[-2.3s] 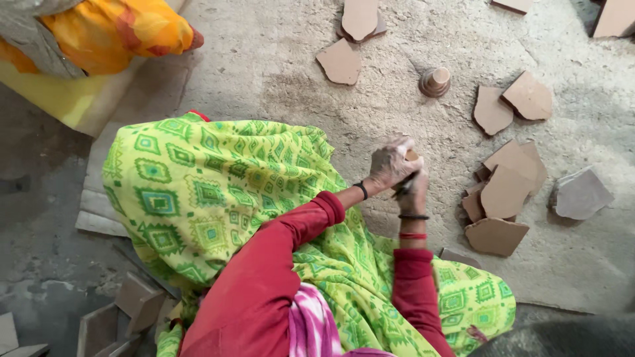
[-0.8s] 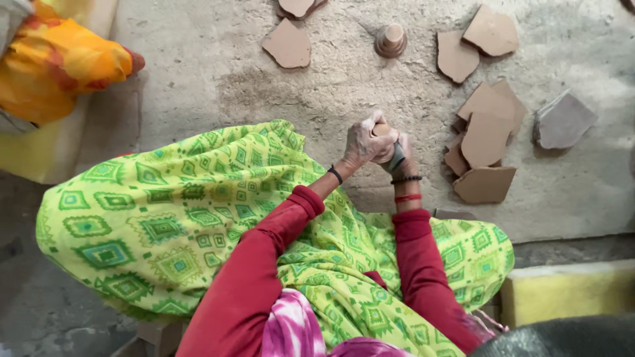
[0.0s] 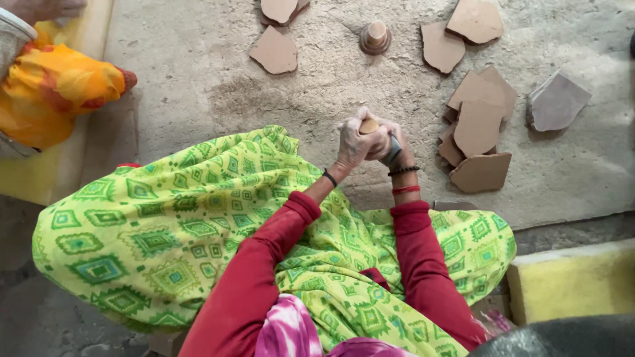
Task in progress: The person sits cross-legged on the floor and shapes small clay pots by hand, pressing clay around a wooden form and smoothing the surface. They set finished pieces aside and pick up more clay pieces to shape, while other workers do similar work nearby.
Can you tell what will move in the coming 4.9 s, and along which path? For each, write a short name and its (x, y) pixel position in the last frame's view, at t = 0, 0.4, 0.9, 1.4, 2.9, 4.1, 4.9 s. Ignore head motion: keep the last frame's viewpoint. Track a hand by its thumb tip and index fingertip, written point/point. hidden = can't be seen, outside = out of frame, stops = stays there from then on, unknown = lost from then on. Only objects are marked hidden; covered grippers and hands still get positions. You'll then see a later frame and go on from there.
brown ridged knob-shaped clay piece: (369, 129) (361, 124) (355, 120) (359, 121) (351, 121) (389, 120) (401, 130)
gray folded sandpaper: (391, 150) (366, 165) (351, 165) (377, 148) (350, 163) (414, 130) (414, 148)
left hand: (383, 127)/(369, 124) (374, 118)/(360, 117) (369, 115)/(354, 115) (375, 119)/(360, 112) (367, 113)/(355, 116) (399, 132)/(392, 91) (399, 145)/(415, 108)
right hand: (372, 128)/(364, 121) (374, 125)/(366, 127) (368, 125)/(363, 125) (376, 116)/(360, 114) (366, 123)/(366, 116) (411, 115)/(413, 101) (412, 95)/(396, 95)

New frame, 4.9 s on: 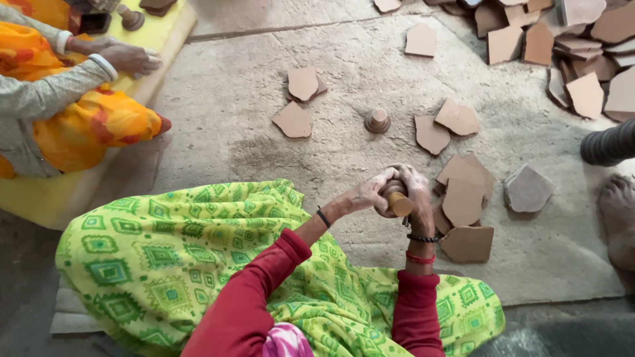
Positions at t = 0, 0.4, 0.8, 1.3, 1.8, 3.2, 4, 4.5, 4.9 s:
brown ridged knob-shaped clay piece: (396, 198) (406, 193) (398, 202) (387, 186) (376, 190) (382, 198) (378, 194) (393, 180) (383, 193)
gray folded sandpaper: (407, 216) (410, 216) (400, 214) (389, 212) (382, 213) (395, 179) (390, 177) (413, 185) (398, 176)
left hand: (393, 211)/(409, 180) (423, 213)/(413, 173) (411, 202)/(404, 188) (397, 181)/(391, 172) (386, 176)/(381, 172) (391, 190)/(392, 181) (386, 187)/(389, 175) (392, 183)/(396, 167) (390, 196)/(395, 175)
right hand: (406, 169)/(393, 168) (415, 171)/(409, 167) (423, 163)/(416, 159) (404, 175)/(394, 168) (387, 173)/(386, 163) (386, 174)/(377, 173) (388, 176)/(379, 173) (407, 178)/(406, 166) (393, 176)/(387, 171)

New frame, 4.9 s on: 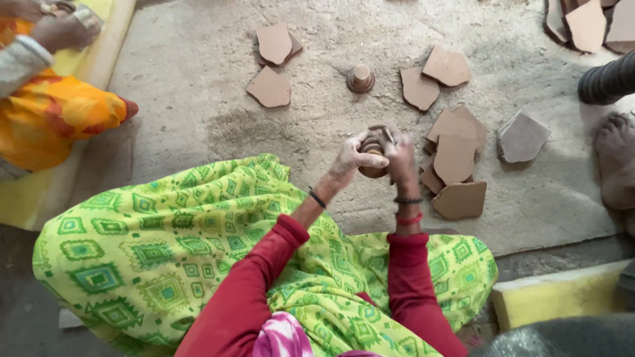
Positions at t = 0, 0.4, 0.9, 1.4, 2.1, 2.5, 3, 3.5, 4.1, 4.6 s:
brown ridged knob-shaped clay piece: (373, 157) (376, 139) (368, 157) (357, 116) (375, 147) (370, 167) (361, 129) (379, 144) (369, 146) (361, 141)
gray folded sandpaper: (387, 137) (391, 153) (381, 142) (371, 172) (395, 160) (396, 182) (351, 191) (385, 169) (408, 169) (360, 163)
left hand: (380, 160)/(383, 137) (374, 142)/(377, 126) (377, 164)/(379, 136) (345, 116)/(351, 103) (373, 149)/(369, 129) (375, 172)/(380, 148) (357, 127)/(355, 119) (372, 141)/(377, 130) (367, 132)/(372, 125) (368, 129)/(367, 122)
right hand: (382, 137)/(375, 133) (389, 139)/(393, 124) (374, 135)/(368, 135) (378, 139)/(383, 125) (404, 142)/(406, 130) (376, 134)/(369, 136) (376, 145)/(378, 136) (389, 143)/(407, 122) (422, 133)/(419, 121) (356, 162)/(371, 132)

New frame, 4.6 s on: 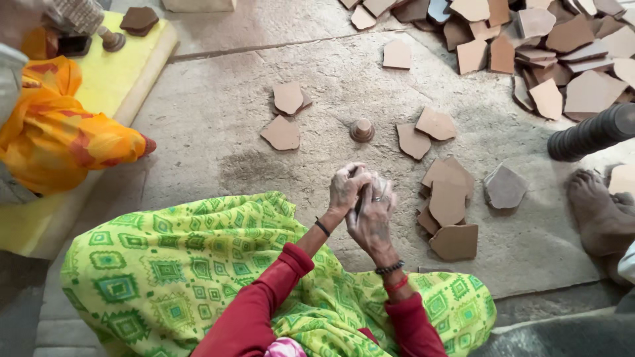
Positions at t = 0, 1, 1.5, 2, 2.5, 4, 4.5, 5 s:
brown ridged knob-shaped clay piece: (361, 184) (390, 238) (390, 253) (399, 217) (382, 210) (383, 229) (362, 205) (370, 221)
gray folded sandpaper: (360, 204) (394, 265) (401, 285) (391, 260) (383, 241) (386, 258) (383, 253) (379, 249)
left hand: (367, 174)/(366, 168) (396, 256)/(406, 235) (390, 269)/(409, 250) (403, 224)/(406, 216) (388, 210)/(383, 210) (388, 235)/(397, 225) (373, 206)/(373, 204) (378, 226)/(384, 221)
right hand: (357, 203)/(371, 176) (386, 241)/(375, 229) (381, 277)/(374, 265) (384, 227)/(394, 220) (370, 215)/(376, 216) (363, 237)/(356, 233) (354, 218)/(364, 211) (367, 238)/(358, 237)

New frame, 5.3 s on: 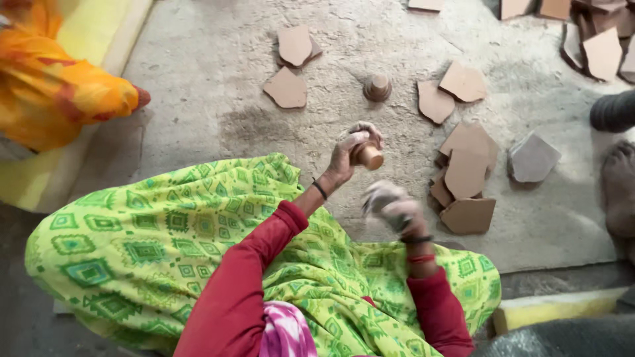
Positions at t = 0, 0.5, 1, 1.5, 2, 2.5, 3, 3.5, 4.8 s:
brown ridged knob-shaped clay piece: (366, 152) (375, 169) (373, 174) (368, 173) (365, 176) (370, 170) (366, 176) (362, 176) (365, 164)
gray folded sandpaper: (377, 203) (381, 197) (384, 192) hidden hidden hidden hidden hidden (377, 182)
left hand: (364, 136)/(371, 135) (375, 161)/(379, 156) (372, 162)/(376, 154) (368, 164)/(374, 156) (368, 168)/(375, 162) (367, 158)/(376, 155) (366, 162)/(374, 158) (362, 165)/(370, 162) (365, 153)/(373, 151)
right hand: (394, 206)/(380, 197) (389, 156)/(382, 141) (383, 151)/(379, 135) (382, 149)/(387, 129) (381, 151)/(395, 130) (388, 155)/(394, 141) (379, 153)/(385, 134) (375, 153)/(383, 132) (378, 159)/(389, 154)

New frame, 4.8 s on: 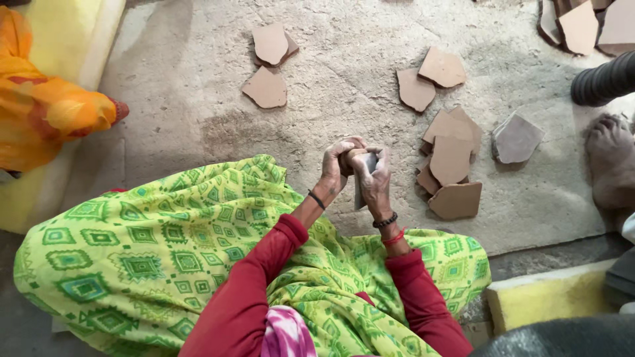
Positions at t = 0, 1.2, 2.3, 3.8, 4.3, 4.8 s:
brown ridged knob-shaped clay piece: (352, 158) (359, 152) (368, 175) (312, 18) outside outside
gray folded sandpaper: (365, 175) (378, 163) (387, 159) (396, 169) stops
left hand: (352, 147)/(360, 144) (347, 134)/(362, 137) (364, 156)/(361, 149) (294, 20)/(294, 5) outside outside
right hand: (364, 152)/(375, 145) (373, 154)/(386, 149) (376, 150)/(390, 137) (406, 143)/(415, 136) (390, 143)/(394, 138) (390, 147)/(392, 142)

